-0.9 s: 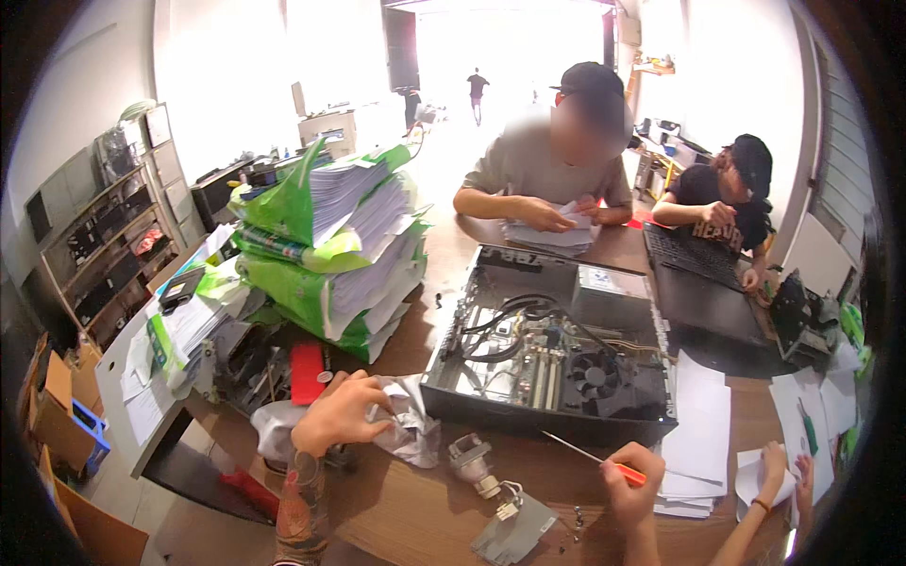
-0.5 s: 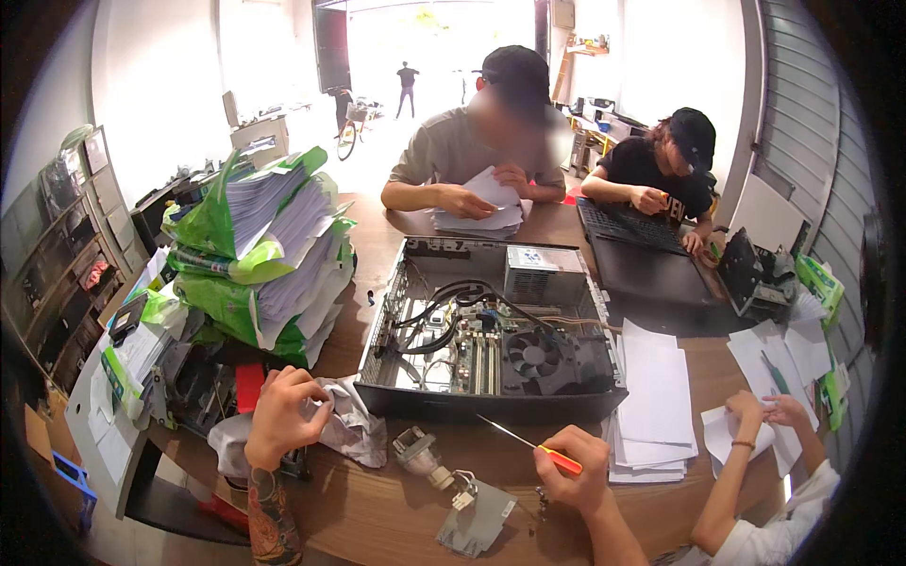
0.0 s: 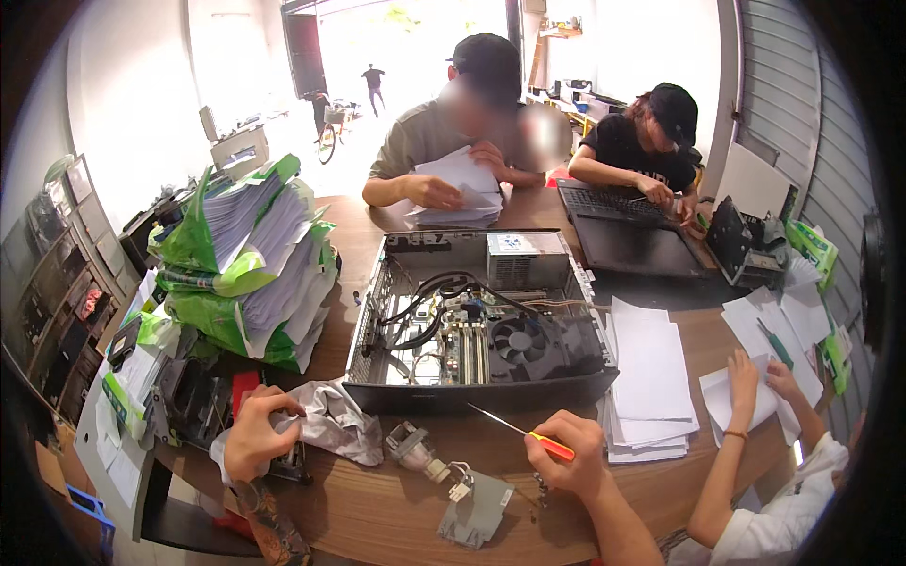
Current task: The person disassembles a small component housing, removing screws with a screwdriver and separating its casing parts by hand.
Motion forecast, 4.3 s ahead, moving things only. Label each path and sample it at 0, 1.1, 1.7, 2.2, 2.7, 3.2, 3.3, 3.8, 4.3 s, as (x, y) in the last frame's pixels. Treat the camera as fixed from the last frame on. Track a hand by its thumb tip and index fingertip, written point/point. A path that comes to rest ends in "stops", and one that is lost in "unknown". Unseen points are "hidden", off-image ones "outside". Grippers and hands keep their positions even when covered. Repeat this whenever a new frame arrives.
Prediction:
orange-handled screwdriver: (527, 434) (549, 443) (539, 446) (564, 437) (560, 439) (556, 448) (551, 452) (541, 457) (534, 460)
left hand: (295, 428)/(297, 418) (422, 445)/(426, 432) (436, 446)/(440, 443) (440, 448)/(440, 443) (441, 448)/(440, 445) (452, 454)/(453, 436) (455, 458)/(455, 438) (454, 458)/(452, 446) (446, 451)/(449, 444)
right hand: (529, 438)/(540, 439) (549, 440)/(559, 444) (544, 446)/(560, 449) (570, 434)/(585, 439) (565, 438)/(580, 442) (562, 444)/(573, 447) (559, 448)/(568, 450) (550, 454)/(556, 456) (539, 462)/(547, 460)

